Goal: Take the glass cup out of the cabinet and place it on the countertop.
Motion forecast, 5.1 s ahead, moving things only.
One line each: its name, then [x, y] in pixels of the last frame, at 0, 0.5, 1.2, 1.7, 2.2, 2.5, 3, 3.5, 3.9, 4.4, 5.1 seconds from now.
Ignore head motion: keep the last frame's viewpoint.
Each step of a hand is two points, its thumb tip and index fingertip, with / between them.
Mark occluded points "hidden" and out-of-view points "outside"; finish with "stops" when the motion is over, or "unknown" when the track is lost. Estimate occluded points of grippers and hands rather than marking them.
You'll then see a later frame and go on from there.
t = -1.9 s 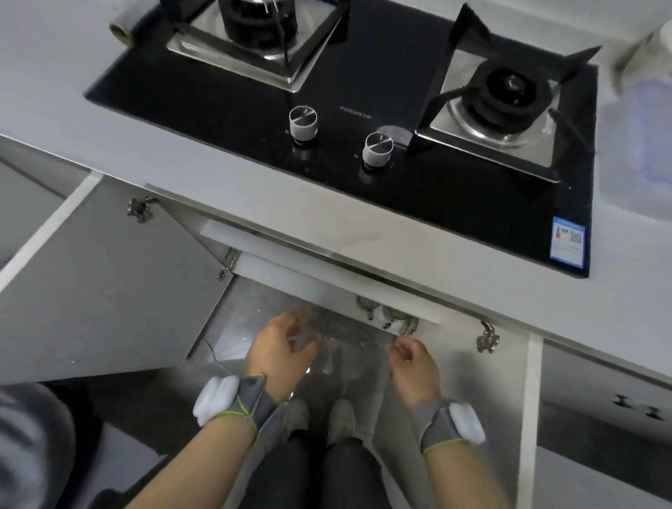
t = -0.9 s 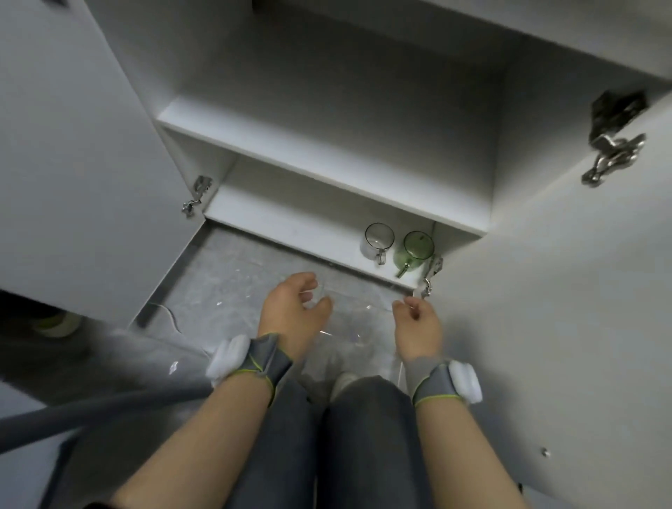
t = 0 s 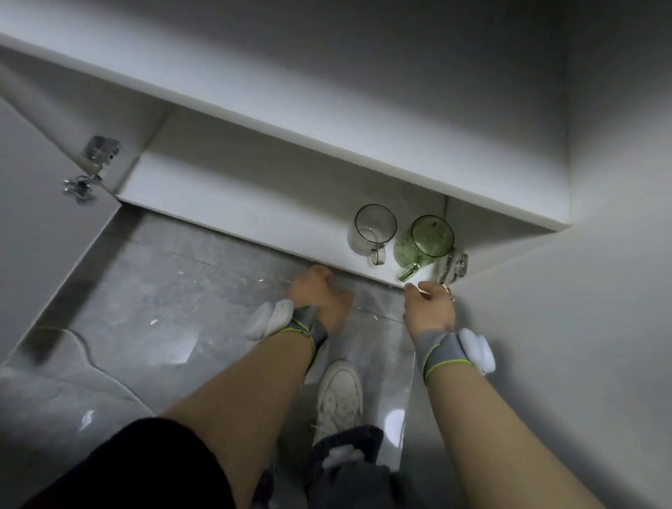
smoky clear glass mug: [372, 231] [372, 231] [372, 231] [375, 230] [368, 253] [337, 266] hidden hidden hidden hidden hidden
green ribbed glass mug: [424, 242] [424, 242] [430, 249] [440, 241] [439, 246] [461, 253] hidden hidden hidden hidden hidden
left hand: [345, 286]/[333, 277] [359, 269]/[346, 258] [380, 262]/[371, 251] [385, 264]/[383, 261] [362, 262]/[361, 276] [326, 287]/[329, 309] unknown
right hand: [404, 283]/[411, 287] [398, 263]/[406, 269] [422, 280]/[422, 279] [431, 274]/[434, 271] [432, 276]/[431, 276] [455, 289]/[452, 292] unknown

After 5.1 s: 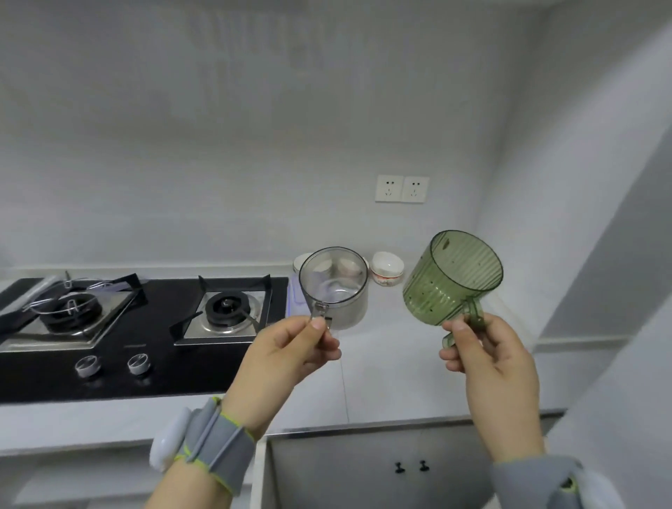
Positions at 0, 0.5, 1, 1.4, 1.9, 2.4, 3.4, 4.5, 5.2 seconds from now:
smoky clear glass mug: [335, 287] [380, 282] [361, 241] [371, 225] [416, 225] [436, 240] [445, 265] [473, 282] [479, 290]
green ribbed glass mug: [453, 277] [477, 280] [443, 244] [453, 242] [478, 245] [511, 279] [500, 316] stops
left hand: [320, 321]/[332, 346] [373, 313]/[388, 337] [354, 259]/[364, 274] [365, 237]/[371, 247] [410, 232]/[414, 238] [431, 243]/[436, 249] [440, 267]/[444, 273] [468, 284]/[472, 289] [474, 293]/[478, 298]
right hand: [458, 321]/[450, 322] [500, 318]/[491, 319] [451, 262]/[443, 264] [452, 250]/[445, 253] [478, 247]/[472, 249] [510, 279]/[503, 279] [500, 318]/[498, 318] [520, 310]/[523, 310] [526, 313]/[530, 308]

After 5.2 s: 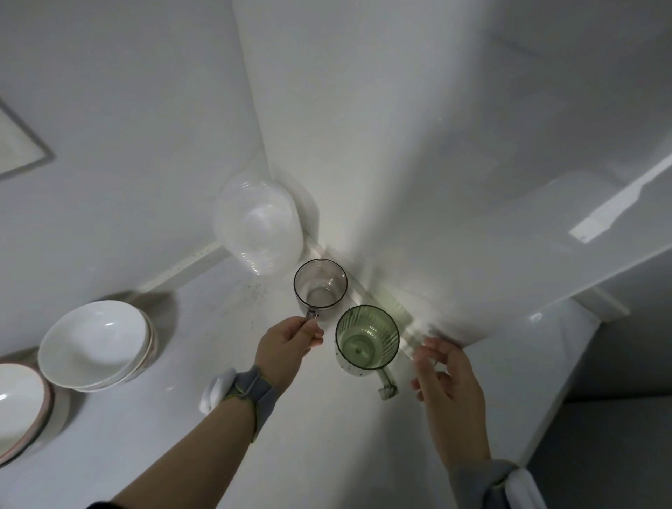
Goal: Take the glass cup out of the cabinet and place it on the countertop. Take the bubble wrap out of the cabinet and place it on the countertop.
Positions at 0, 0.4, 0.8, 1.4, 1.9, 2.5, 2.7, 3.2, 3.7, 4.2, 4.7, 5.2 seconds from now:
left hand: [313, 323]/[324, 335] [298, 330]/[289, 319] [182, 421]/[172, 389] unknown
right hand: [417, 355]/[423, 347] [410, 350]/[417, 342] [373, 338]/[376, 323] unknown

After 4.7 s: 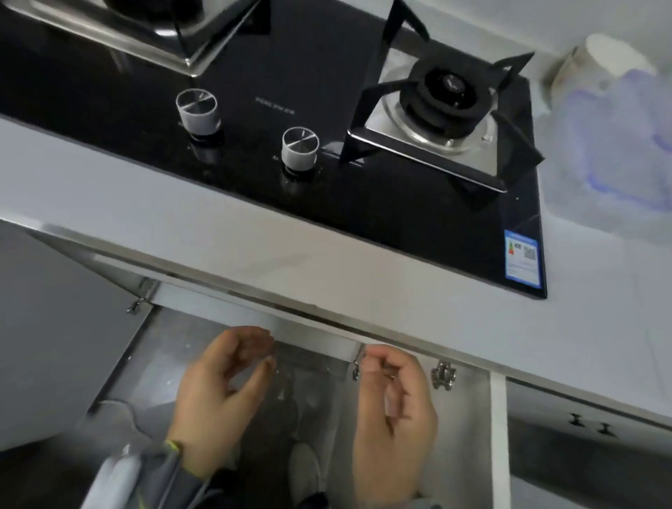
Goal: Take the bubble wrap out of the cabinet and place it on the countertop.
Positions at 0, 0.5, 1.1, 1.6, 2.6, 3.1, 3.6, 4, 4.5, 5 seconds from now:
left hand: [274, 364]/[272, 344] [271, 392]/[271, 377] outside/[237, 499] [249, 407]/[246, 393] [266, 369]/[265, 363] [276, 357]/[276, 351] [285, 347]/[284, 340] [275, 348]/[275, 340] [277, 348]/[277, 340] [283, 355]/[276, 353]
right hand: [368, 369]/[362, 355] [328, 398]/[327, 394] [313, 489]/[312, 485] [299, 401]/[298, 398] [301, 365]/[300, 363] [312, 342]/[320, 332] [314, 317]/[336, 296] [299, 334]/[315, 313] [306, 312]/[320, 301] [302, 330]/[315, 316]

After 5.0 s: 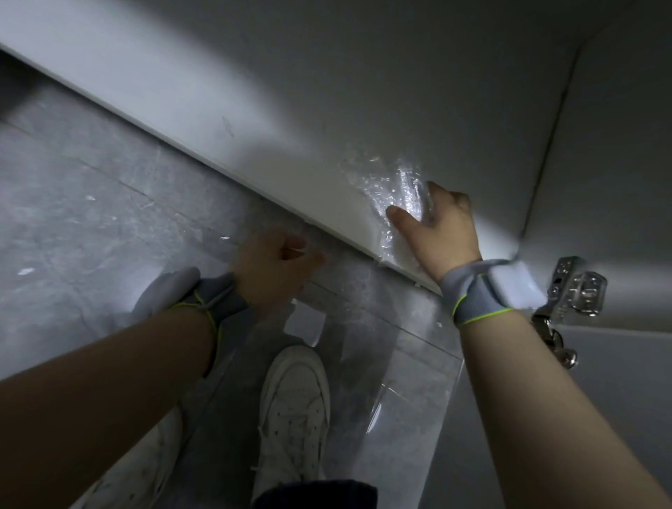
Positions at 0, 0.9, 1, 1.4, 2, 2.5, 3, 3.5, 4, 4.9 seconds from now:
clear crumpled bubble wrap: [397, 202] [419, 210] [423, 213] [478, 258] [481, 259] [456, 329] hidden hidden hidden hidden
left hand: [335, 253]/[311, 249] [335, 231]/[333, 239] [335, 228]/[336, 236] [379, 235]/[382, 202] [378, 265]/[385, 220] [305, 317]/[322, 236] unknown
right hand: [391, 205]/[421, 181] [408, 177]/[426, 180] [425, 178]/[430, 182] [492, 249]/[495, 259] [479, 243]/[493, 265] [446, 319]/[453, 316] unknown

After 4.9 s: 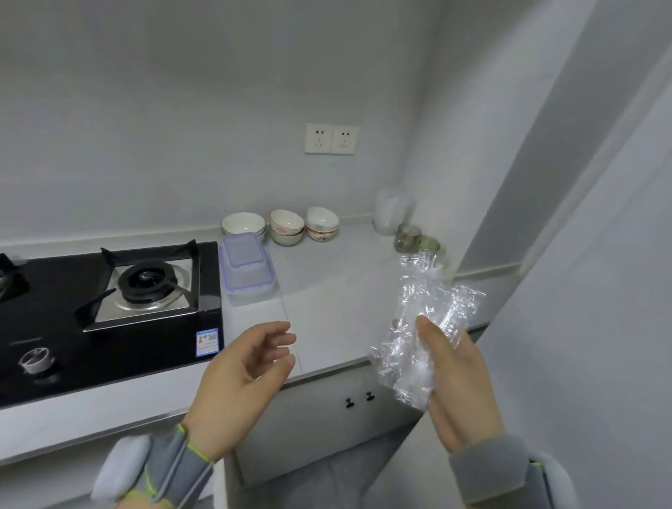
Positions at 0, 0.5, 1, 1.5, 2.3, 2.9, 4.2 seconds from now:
clear crumpled bubble wrap: [424, 327] [488, 287] [441, 245] [397, 191] [403, 200] [420, 207] [417, 206]
left hand: [292, 364]/[294, 332] [392, 299]/[394, 271] [367, 247]/[369, 226] [335, 188]/[337, 175] [353, 185]/[355, 177] [361, 206]/[362, 203] [375, 221]/[378, 216]
right hand: [413, 320]/[414, 305] [484, 278]/[484, 262] [437, 238]/[437, 231] [392, 190]/[394, 188] [403, 200]/[404, 202] [415, 204]/[419, 217] [413, 212]/[418, 211]

